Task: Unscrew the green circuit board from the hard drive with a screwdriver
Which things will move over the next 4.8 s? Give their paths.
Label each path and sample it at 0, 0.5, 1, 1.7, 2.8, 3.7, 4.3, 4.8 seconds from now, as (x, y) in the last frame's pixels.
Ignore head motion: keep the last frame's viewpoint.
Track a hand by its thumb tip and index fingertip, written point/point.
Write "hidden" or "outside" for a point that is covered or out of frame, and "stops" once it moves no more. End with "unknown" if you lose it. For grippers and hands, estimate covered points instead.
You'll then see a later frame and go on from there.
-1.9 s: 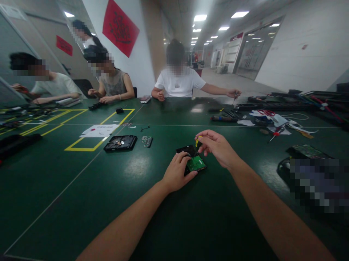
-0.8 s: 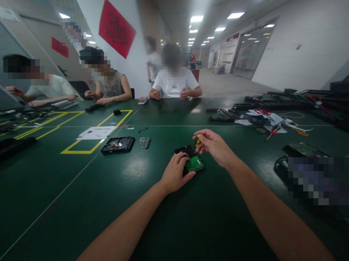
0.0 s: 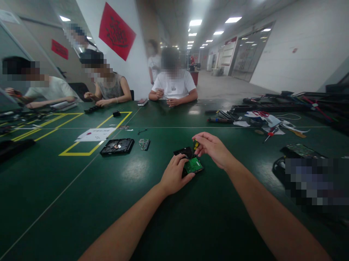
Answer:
right hand: (195, 137)/(193, 140) (195, 138)/(193, 139) (190, 139)/(192, 143) (191, 139)/(193, 141) (191, 138)/(193, 140) (194, 136)/(193, 138) (193, 140)/(191, 139) (193, 146)/(192, 140)

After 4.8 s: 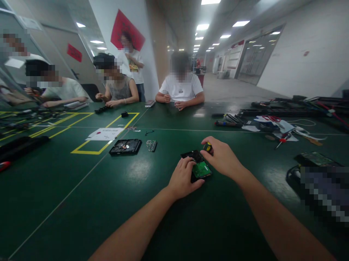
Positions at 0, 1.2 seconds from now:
right hand: (203, 150)/(202, 144) (207, 146)/(209, 144)

